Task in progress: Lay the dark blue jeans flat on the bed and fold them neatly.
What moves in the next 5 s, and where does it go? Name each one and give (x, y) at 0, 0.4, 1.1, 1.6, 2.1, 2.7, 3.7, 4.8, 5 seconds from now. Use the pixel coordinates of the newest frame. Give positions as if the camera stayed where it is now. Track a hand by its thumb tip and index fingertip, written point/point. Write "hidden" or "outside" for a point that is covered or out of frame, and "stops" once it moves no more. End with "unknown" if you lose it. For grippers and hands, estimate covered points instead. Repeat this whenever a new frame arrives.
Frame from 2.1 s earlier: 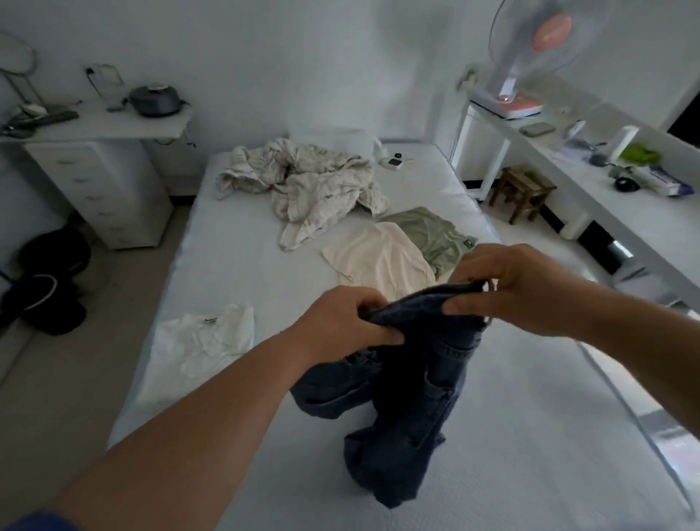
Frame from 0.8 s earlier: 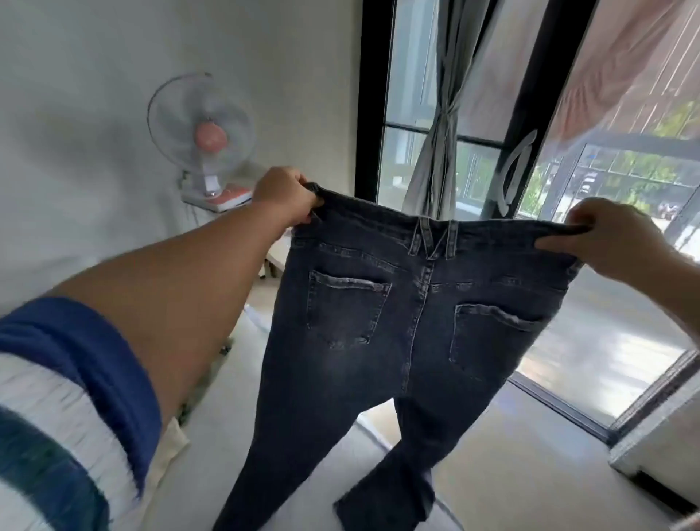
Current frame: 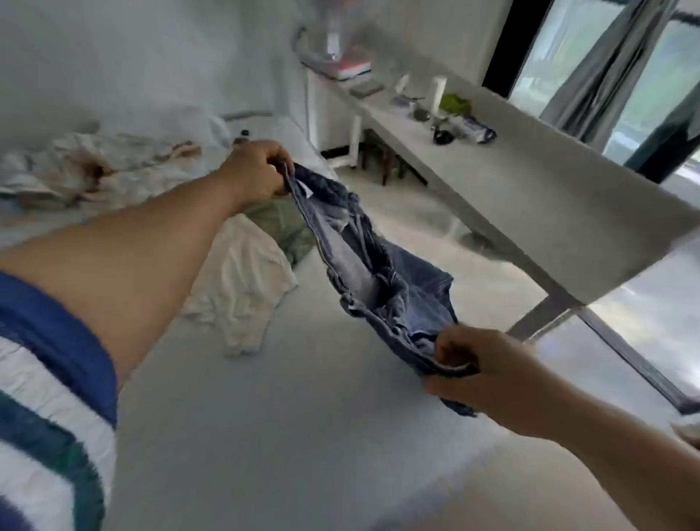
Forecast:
dark blue jeans: (394, 290) (224, 430) (201, 453) (224, 446) (229, 474) (221, 467) (204, 472) (201, 471) (189, 476)
left hand: (295, 183)/(302, 170) (78, 410)/(96, 405) (59, 515)/(70, 494) outside outside outside outside (74, 500)/(98, 492) (57, 502)/(87, 488)
right hand: (432, 381)/(462, 377) outside outside outside outside (140, 518)/(157, 490) outside (90, 527)/(102, 491) (75, 529)/(87, 484)

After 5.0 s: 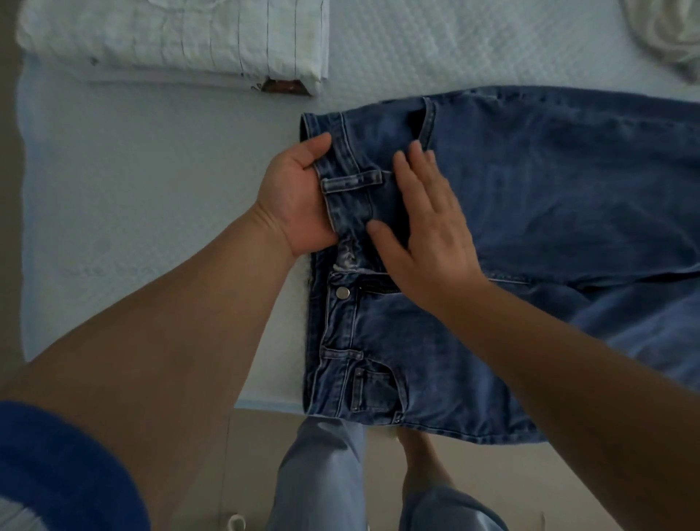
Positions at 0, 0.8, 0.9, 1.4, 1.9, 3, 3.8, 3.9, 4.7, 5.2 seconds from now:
dark blue jeans: (569, 257) (531, 290) (533, 297) (555, 303) (650, 303) outside outside outside outside outside
left hand: (339, 144)/(385, 153) (351, 342)/(330, 350) (367, 356)/(348, 367) (354, 360)/(362, 360) (507, 368)/(494, 348) outside outside outside outside outside
right hand: (371, 216)/(399, 148) (382, 382)/(378, 349) (392, 381)/(387, 355) (396, 406)/(389, 372) (616, 436)/(603, 420) outside outside outside outside outside

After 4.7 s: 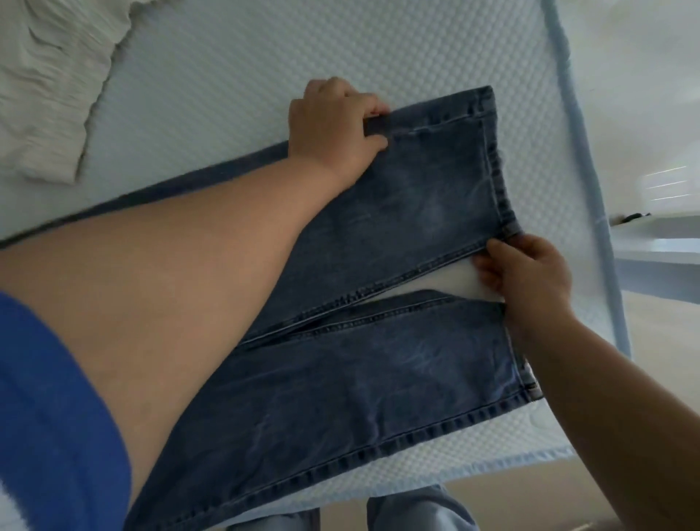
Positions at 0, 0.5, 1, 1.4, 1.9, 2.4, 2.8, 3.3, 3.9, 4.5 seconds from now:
dark blue jeans: (306, 317) (168, 343) (128, 401) (144, 407) (136, 425) outside (90, 346) (185, 272) (121, 297) outside
left hand: (387, 133)/(383, 103) (300, 306)/(292, 266) (273, 384)/(264, 337) (268, 471)/(253, 428) (204, 526)/(202, 490) outside outside (41, 197)/(57, 204) (38, 301)/(38, 282) outside
right hand: (487, 238)/(499, 235) (445, 273)/(467, 232) (427, 368)/(457, 350) (494, 348)/(526, 301) (479, 419)/(464, 387) (524, 496)/(509, 432) (422, 197)/(439, 177) (424, 105)/(418, 95) (252, 282)/(246, 256) outside

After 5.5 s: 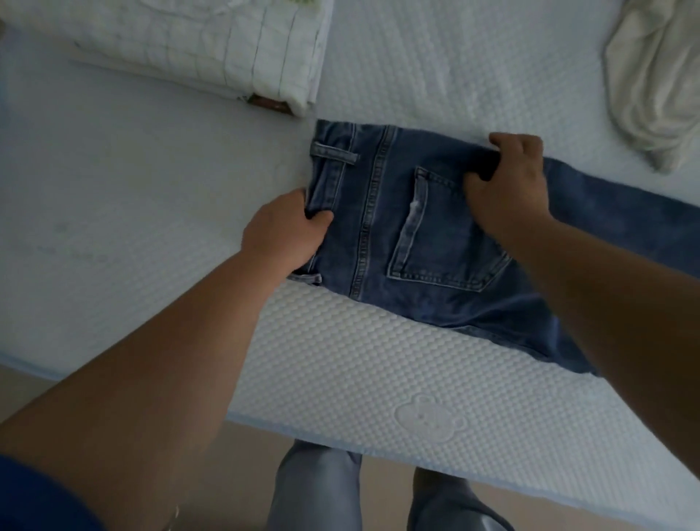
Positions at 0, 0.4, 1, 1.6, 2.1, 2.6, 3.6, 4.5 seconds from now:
dark blue jeans: (536, 268) (577, 275) (607, 279) (563, 270) (575, 290) (571, 279) (567, 276) (650, 299)
left hand: (331, 204)/(320, 203) (329, 270)/(307, 278) (401, 282)/(395, 281) (367, 264)/(365, 267) (481, 372)/(486, 329) (483, 372)/(495, 335) (551, 180)/(535, 170) (616, 398)/(634, 330)
right hand: (472, 170)/(492, 135) (545, 354)/(554, 346) (569, 341)/(559, 332) (504, 417)/(519, 432) (511, 407)/(532, 357) (578, 384)/(580, 352) (691, 215)/(679, 209) outside

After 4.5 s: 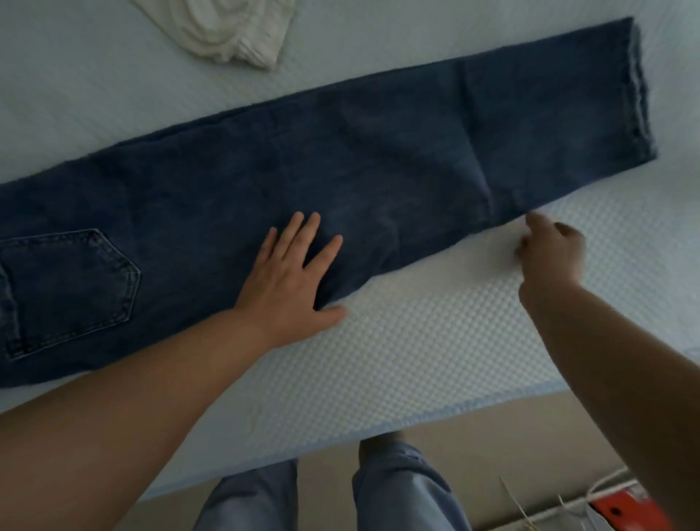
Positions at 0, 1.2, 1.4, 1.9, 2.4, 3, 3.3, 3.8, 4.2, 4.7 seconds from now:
dark blue jeans: (317, 192) (433, 186) (433, 184) (452, 172) (363, 164) (297, 195) (245, 214) (216, 207) (194, 212) (209, 201)
left hand: (350, 303)/(339, 227) (501, 57)/(498, 54) (504, 57)/(502, 52) (526, 32)/(515, 34) (461, 151)/(459, 125) (280, 330)/(293, 272) (237, 347)/(243, 305) (213, 253)/(196, 292) (54, 334)/(82, 344) (24, 308)/outside
right hand: (536, 207)/(535, 218) (615, 87)/(621, 92) (616, 87)/(624, 92) (653, 71)/(655, 85) (660, 86)/outside (347, 309)/(330, 282) (307, 305)/(302, 292) (248, 237)/(270, 238) (256, 244)/(255, 244) (220, 261)/(247, 245)

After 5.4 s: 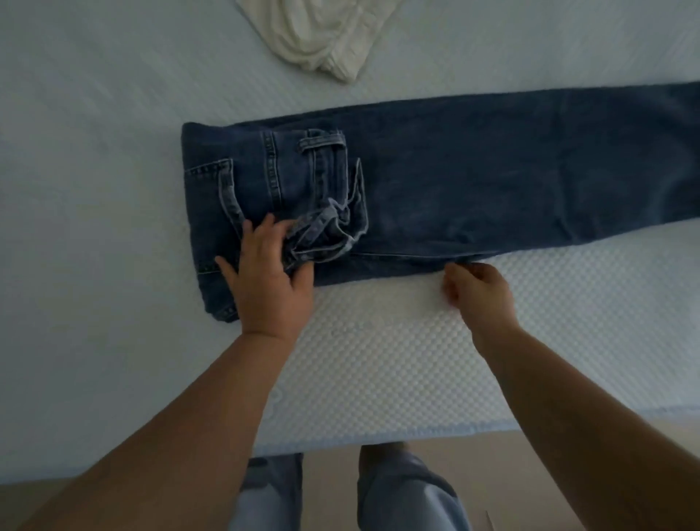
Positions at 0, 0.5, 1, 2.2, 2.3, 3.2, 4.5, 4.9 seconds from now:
dark blue jeans: (427, 186) (437, 181) (424, 175) (462, 178) (465, 170) (388, 191) (277, 204) outside
left hand: (303, 258)/(286, 220) (335, 218)/(320, 178) (318, 207)/(289, 150) (429, 243)/(440, 219) (432, 187)/(436, 182) (422, 236)/(416, 185) (215, 226)/(189, 243) outside
right hand: (448, 262)/(442, 272) (444, 235)/(446, 261) (325, 168)/(325, 164) (665, 139)/(679, 134) (573, 178)/(582, 180) (540, 206)/(547, 207) (349, 239)/(350, 223) (116, 205)/(105, 197)

